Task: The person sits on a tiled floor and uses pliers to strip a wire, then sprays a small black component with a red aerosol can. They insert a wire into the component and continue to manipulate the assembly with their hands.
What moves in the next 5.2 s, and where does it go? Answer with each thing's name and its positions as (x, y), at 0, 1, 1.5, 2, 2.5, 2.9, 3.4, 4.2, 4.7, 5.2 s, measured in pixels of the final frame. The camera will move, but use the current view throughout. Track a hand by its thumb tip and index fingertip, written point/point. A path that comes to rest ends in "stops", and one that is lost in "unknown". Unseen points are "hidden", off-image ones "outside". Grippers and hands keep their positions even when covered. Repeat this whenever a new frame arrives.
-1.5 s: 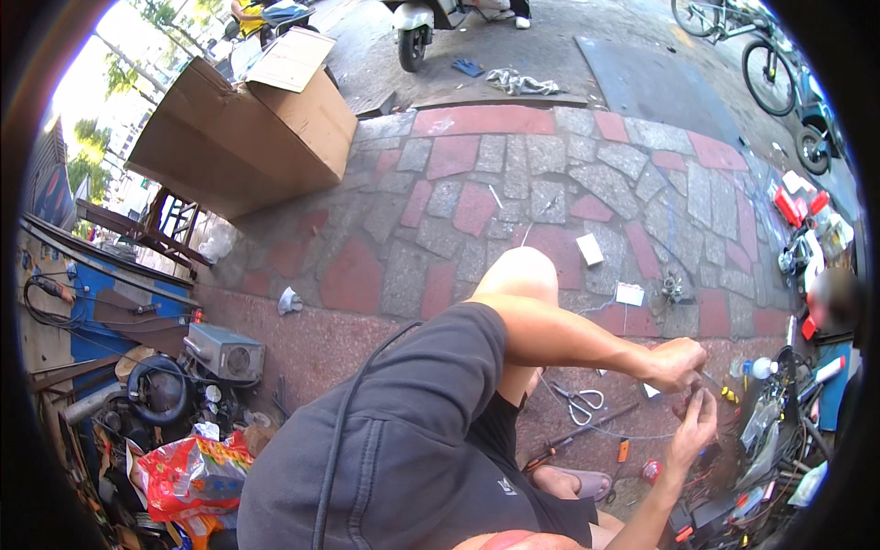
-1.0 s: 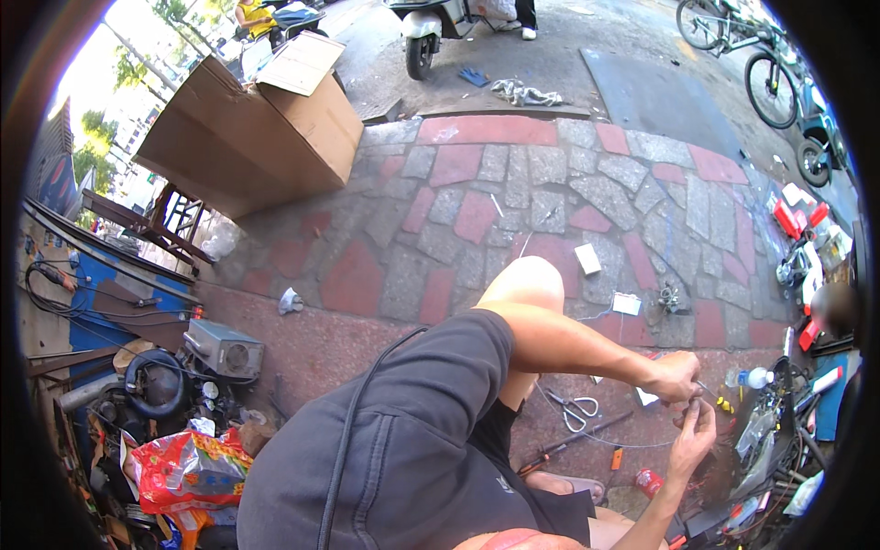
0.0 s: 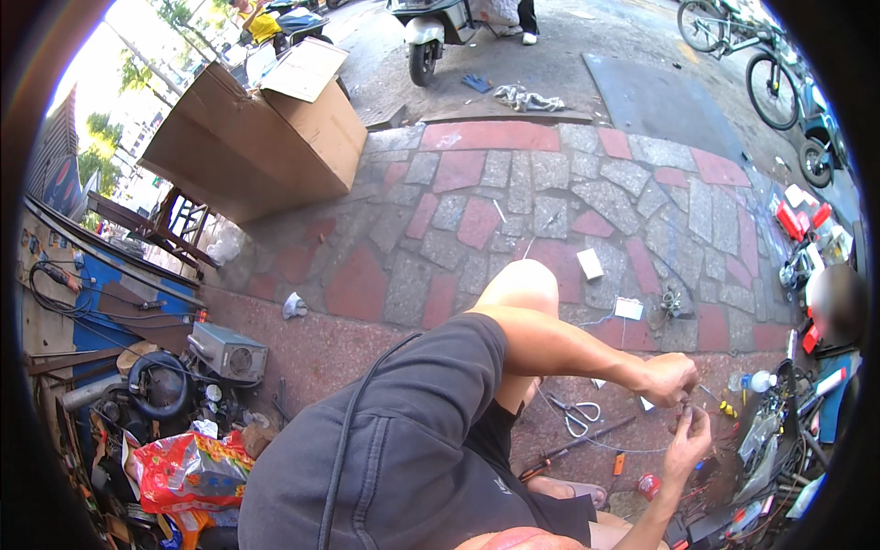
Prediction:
tiny metal jet pin: (685, 400) (682, 401) (681, 401) (680, 401) (681, 407) (676, 406) (673, 406) (687, 413) (690, 419) (685, 420)
left hand: (677, 401)/(678, 396) (672, 403)/(671, 396) (668, 404)/(672, 397) (668, 402)/(672, 396) (666, 402)/(672, 400) (667, 407)/(670, 402) (664, 406)/(666, 402) (665, 393)/(670, 390) (676, 378)/(679, 367) (667, 399)/(670, 391)
right hand: (687, 410)/(685, 410) (684, 411)/(682, 410) (683, 410)/(680, 411) (682, 410)/(680, 410) (686, 409)/(676, 415) (683, 408)/(672, 413) (676, 410)/(675, 411) (688, 414)/(676, 420) (692, 423)/(681, 427) (688, 424)/(678, 428)

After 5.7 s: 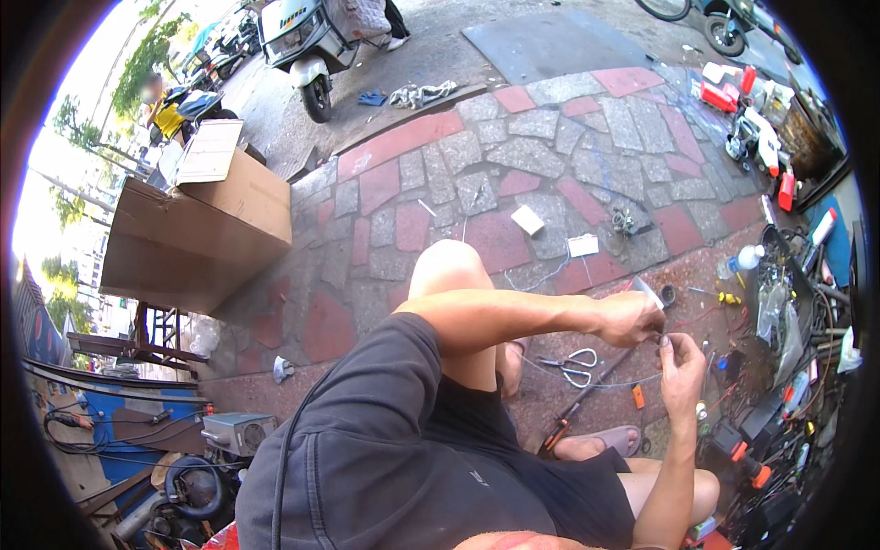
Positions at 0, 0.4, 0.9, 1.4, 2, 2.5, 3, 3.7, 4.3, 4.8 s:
tiny metal jet pin: (661, 334) (656, 338) (665, 327) (664, 329) (660, 336) (665, 362) (651, 355) (662, 322) (631, 303) (638, 313)
left hand: (648, 341)/(650, 336) (641, 341)/(646, 340) (651, 322)/(651, 319) (659, 324)/(659, 323) (654, 335)/(655, 331) (618, 332)/(620, 317) (585, 343)/(594, 324) (590, 259)/(591, 246) (588, 243)/(584, 227) (625, 239)/(613, 204)
right hand: (664, 339)/(661, 344) (658, 342)/(657, 347) (669, 335)/(670, 331) (666, 341)/(674, 329) (662, 350)/(671, 337) (670, 368)/(674, 361) (648, 362)/(654, 364) (668, 316)/(670, 318) (627, 309)/(629, 311) (635, 314)/(640, 313)

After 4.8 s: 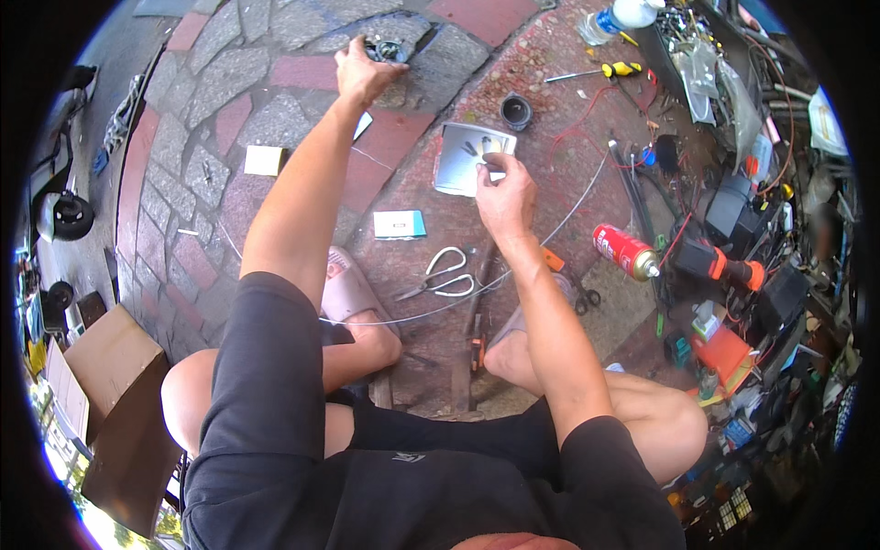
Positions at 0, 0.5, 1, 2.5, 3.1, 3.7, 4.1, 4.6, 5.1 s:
small dark metal carburetor: (384, 51) (375, 53) (340, 37) (137, 276) (195, 169) (196, 162) (198, 156) (194, 158) (190, 167)
red aerosol can with straw: (624, 252) (624, 252) (624, 252) (374, 494) (335, 390) (342, 373) (338, 370) (350, 366) (337, 366)
left hand: (405, 68)/(360, 37) (388, 60)/(368, 38) (356, 58)/(334, 9) (230, 213)/(178, 101) (246, 139)/(231, 80) (240, 136)/(235, 86) (245, 144)/(236, 81) stops
right hand: (479, 168)/(487, 159) (488, 177)/(498, 167) (597, 244)/(619, 252) (343, 463)/(318, 531) (287, 361)/(220, 321) (292, 346)/(238, 301) (292, 346)/(236, 297) (301, 338)/(247, 286) (287, 333)/(224, 279)

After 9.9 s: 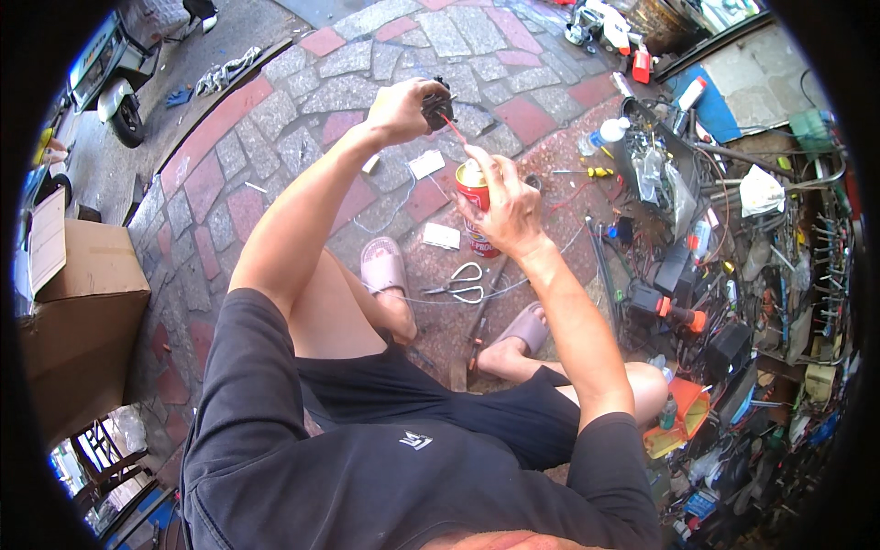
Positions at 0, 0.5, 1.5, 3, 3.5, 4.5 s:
small dark metal carburetor: (436, 107) (436, 103) (448, 105) (463, 119) (460, 124) (446, 117)
red aerosol can with straw: (478, 206) (506, 222) (562, 258) (503, 234) (505, 230) (531, 232)
left hand: (429, 126)/(445, 95) (429, 116)/(446, 93) (448, 126)/(453, 87) (441, 125)/(479, 97) (437, 129)/(478, 100) (441, 143)/(454, 90)

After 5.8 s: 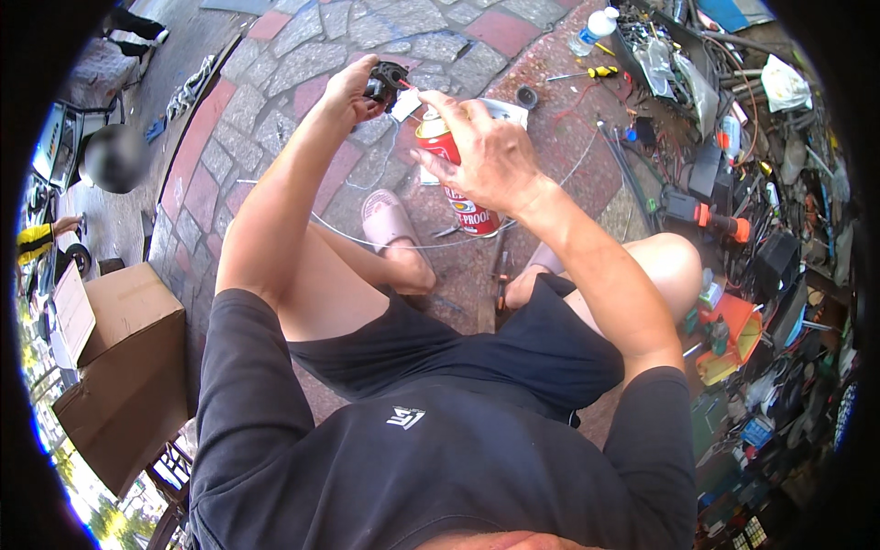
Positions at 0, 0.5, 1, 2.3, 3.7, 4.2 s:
small dark metal carburetor: (386, 84) (382, 84) (382, 81) (404, 58) (542, 177) (525, 170)
red aerosol can with straw: (455, 172) (451, 172) (462, 173) (617, 190) (571, 182) hidden
left hand: (376, 54)/(391, 72) (375, 54)/(385, 70) (372, 50)/(377, 66) (382, 33)/(394, 61) (557, 144)/(548, 171) (538, 138)/(527, 158)
right hand: (419, 156)/(428, 91) (415, 157)/(420, 93) (427, 157)/(431, 91) (630, 168)/(666, 167) (568, 224)/(549, 189) (560, 210)/(537, 177)

